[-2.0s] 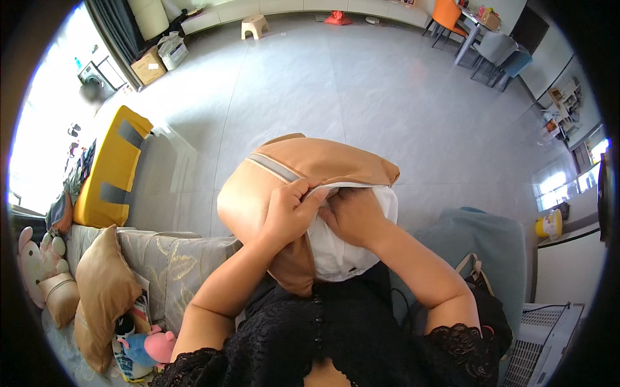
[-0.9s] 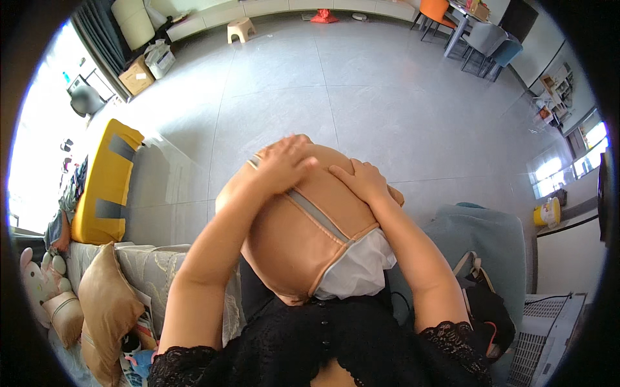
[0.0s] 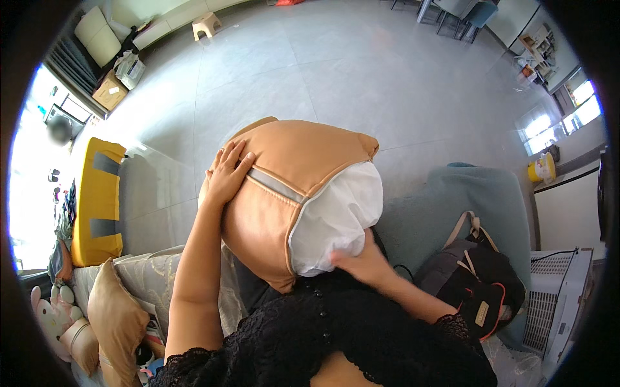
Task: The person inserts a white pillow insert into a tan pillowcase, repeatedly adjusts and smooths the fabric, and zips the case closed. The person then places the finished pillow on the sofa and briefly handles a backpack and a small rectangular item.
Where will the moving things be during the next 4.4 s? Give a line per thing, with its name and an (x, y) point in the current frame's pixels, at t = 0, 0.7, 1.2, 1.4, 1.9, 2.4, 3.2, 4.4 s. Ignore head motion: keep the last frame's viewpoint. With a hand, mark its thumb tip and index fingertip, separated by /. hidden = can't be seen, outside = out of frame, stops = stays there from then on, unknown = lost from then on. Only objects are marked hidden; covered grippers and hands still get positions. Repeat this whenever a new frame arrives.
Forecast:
tan pillowcase with gray stripe: (286, 189) (193, 103) (274, 179) (280, 177) (271, 171) (267, 161) (259, 165) (250, 157)
white pillow insert: (336, 221) (191, 198) (291, 272) (297, 262) (289, 242) (298, 219) (298, 202) (307, 180)
left hand: (252, 155)/(241, 142) (174, 189)/(198, 161) (221, 198)/(189, 167) (289, 177)/(271, 148) (262, 253)/(217, 221) (247, 233)/(223, 213) (223, 238)/(204, 223) (242, 204)/(249, 197)
right hand: (326, 257)/(352, 211) (207, 193)/(202, 179) (318, 258)/(324, 256) (315, 244)/(320, 243) (307, 228)/(315, 228) (321, 232)/(298, 208) (249, 226)/(242, 216) (249, 198)/(245, 190)

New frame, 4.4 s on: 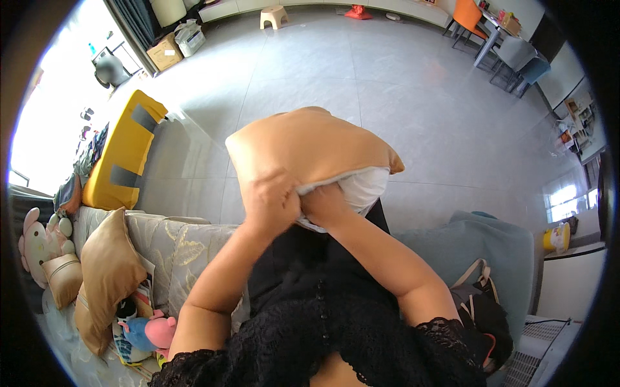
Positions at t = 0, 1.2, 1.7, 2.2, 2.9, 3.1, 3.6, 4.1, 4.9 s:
tan pillowcase with gray stripe: (310, 155) (341, 176) (331, 162) (341, 189) (326, 184) (329, 171) (321, 175) (332, 176) (352, 200)
white pillow insert: (354, 192) (352, 167) (362, 163) (371, 177) (331, 191) (334, 162) (359, 164) (338, 166) (364, 194)
left hand: (292, 196)/(301, 190) (284, 181)/(280, 171) (324, 209)/(303, 206) (335, 138)/(333, 113) (288, 140)/(302, 134) (290, 119)/(304, 114) (327, 162)/(319, 135) (294, 117)/(291, 103) (344, 142)/(349, 137)
right hand: (294, 192)/(292, 184) (322, 217)/(311, 173) (303, 181)/(300, 170) (328, 214)/(328, 177) (314, 170)/(311, 149) (334, 183)/(329, 142) (349, 209)/(348, 197) (400, 186)/(400, 206) (342, 205)/(330, 187)

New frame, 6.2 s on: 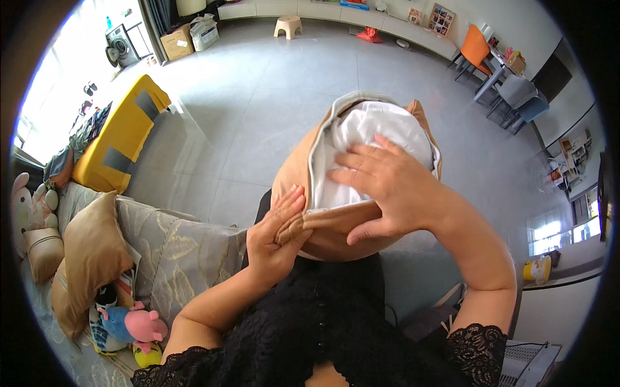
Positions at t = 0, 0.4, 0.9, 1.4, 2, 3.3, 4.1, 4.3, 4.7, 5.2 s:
tan pillowcase with gray stripe: (344, 208) (354, 202) (358, 131) (326, 199) (335, 207) (351, 212) (327, 193) (329, 191) (326, 162) (263, 122)
white pillow insert: (368, 150) (389, 142) (407, 69) (320, 275) (317, 287) (340, 296) (327, 271) (329, 269) (381, 194) (315, 122)
left hand: (310, 229)/(302, 197) (285, 185)/(288, 168) (276, 58)/(283, 47) (289, 176)/(293, 154) (381, 240)/(383, 203) (333, 187)/(320, 178) (285, 196)/(267, 173) (292, 241)/(277, 175) (316, 208)/(315, 181) (312, 183)/(303, 165)
right hand: (350, 236)/(350, 185) (391, 231)/(389, 157) (418, 162)/(451, 143) (327, 264)/(319, 247) (345, 279)/(339, 262) (398, 188)/(400, 191) (318, 179)/(332, 151) (333, 155)/(345, 138) (330, 263)/(330, 224) (341, 181)/(345, 170)

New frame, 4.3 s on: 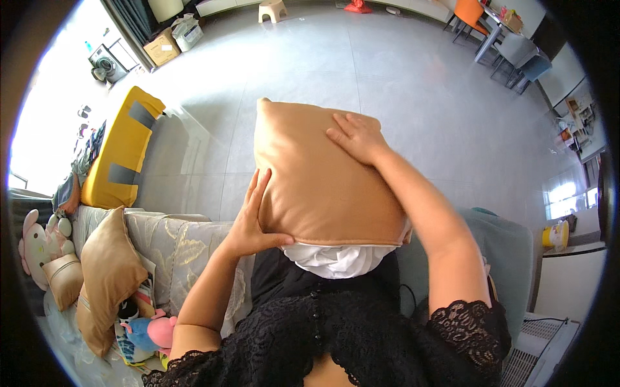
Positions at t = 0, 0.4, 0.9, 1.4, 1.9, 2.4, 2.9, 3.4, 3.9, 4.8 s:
tan pillowcase with gray stripe: (327, 176) (318, 146) (261, 109) (261, 109) (261, 109) (261, 109) (250, 51) outside (220, 12) (285, 80)
white pillow insert: (336, 259) (383, 175) (311, 102) (299, 92) (299, 92) (299, 92) (275, 45) outside (276, 2) (294, 79)
left hand: (293, 235)/(268, 169) (313, 198)/(308, 170) (314, 167)/(303, 149) (277, 103)/(258, 88) (266, 94)/(244, 85) (266, 88)/(250, 92) (263, 67)/(254, 71) (247, 4)/(247, 4) outside (254, 79)/(246, 80)
right hand: (327, 137)/(339, 117) (335, 256)/(327, 216) (342, 163)/(345, 150) (326, 171)/(329, 164) (303, 121)/(305, 116) (293, 75)/(299, 76) (249, 54)/(253, 56) outside (293, 24)/(284, 17) (311, 73)/(301, 68)

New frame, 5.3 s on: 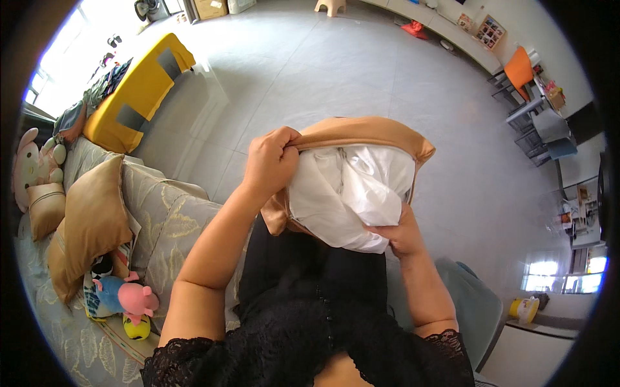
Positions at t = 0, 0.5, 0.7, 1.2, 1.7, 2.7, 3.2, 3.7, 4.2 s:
tan pillowcase with gray stripe: (344, 160) (325, 208) (322, 210) (331, 199) (336, 215) (330, 219) (337, 211) (335, 202) (337, 181)
white pillow insert: (351, 193) (363, 286) (369, 280) (365, 256) (383, 278) (380, 276) (375, 264) (362, 261) (374, 254)
left hand: (288, 146)/(296, 138) (331, 268)/(338, 261) (319, 270)/(320, 265) (352, 239)/(354, 231) (352, 136)/(337, 128) (359, 213)/(356, 169) (358, 270)/(370, 229) (385, 222)/(385, 211) (402, 232)/(400, 221)
right hand: (366, 227)/(366, 199) (335, 281)/(332, 273) (323, 287)/(322, 279) (347, 273)/(345, 245) (336, 280)/(337, 259) (350, 288)/(342, 268) (354, 287)/(353, 273) (353, 251)/(377, 225) (367, 230)/(379, 216)

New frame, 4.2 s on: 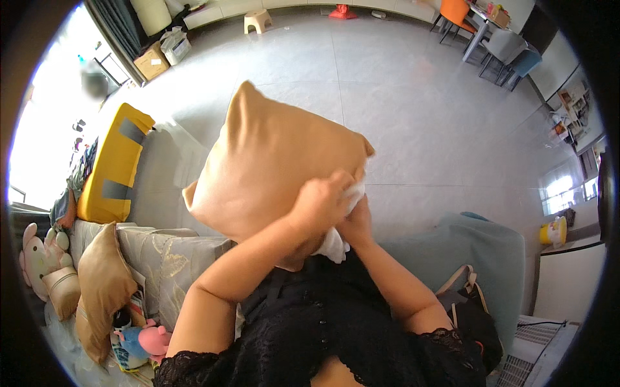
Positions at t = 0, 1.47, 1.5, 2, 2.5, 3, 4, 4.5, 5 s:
tan pillowcase with gray stripe: (276, 169) (286, 176) (286, 176) (282, 166) (280, 181) (276, 179) (293, 200) stops
white pillow insert: (339, 227) (336, 226) (337, 225) (316, 213) (345, 211) (325, 221) (354, 272) (349, 264) (356, 267)
left hand: (352, 194)/(347, 184) (317, 206)/(326, 201) (316, 205)/(325, 200) (257, 211)/(259, 204) (317, 237)/(316, 232) (291, 217)/(290, 200) (349, 263)/(352, 251) (343, 260)/(345, 252) (338, 255)/(344, 250)
right hand: (329, 207)/(339, 191) (295, 250)/(286, 232) (296, 246)/(288, 231) (297, 233)/(298, 229) (280, 213)/(281, 198) (307, 205)/(302, 188) (315, 188)/(313, 156) (276, 149)/(281, 134) (307, 148)/(309, 141)

